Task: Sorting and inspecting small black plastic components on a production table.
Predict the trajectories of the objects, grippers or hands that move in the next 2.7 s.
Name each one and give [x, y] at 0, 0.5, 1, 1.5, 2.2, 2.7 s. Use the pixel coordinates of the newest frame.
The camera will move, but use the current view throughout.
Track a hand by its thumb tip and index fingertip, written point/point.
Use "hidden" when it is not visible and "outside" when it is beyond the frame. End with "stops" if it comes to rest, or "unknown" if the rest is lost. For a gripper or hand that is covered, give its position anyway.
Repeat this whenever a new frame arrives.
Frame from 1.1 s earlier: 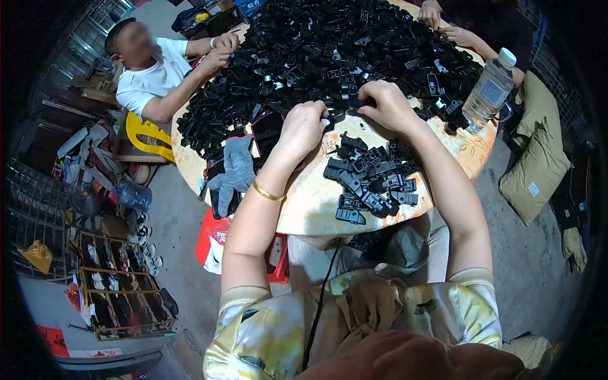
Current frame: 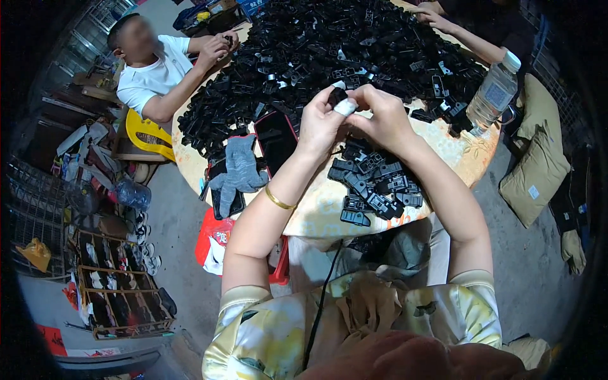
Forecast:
small black plastic component: [337, 97] [364, 157] hidden hidden hidden hidden
small black plastic component: hidden [384, 111] [353, 104] [340, 98] [342, 93] [346, 95]
left hand: [347, 98]/[345, 87] [371, 161]/[379, 145] [340, 115]/[344, 103] [339, 107]/[342, 93] [350, 102]/[343, 84] [351, 104]/[345, 85]
right hand: [345, 116]/[355, 98] [387, 100]/[389, 92] [368, 111]/[369, 99] [353, 106]/[350, 87] [359, 104]/[358, 74] [355, 109]/[354, 76]

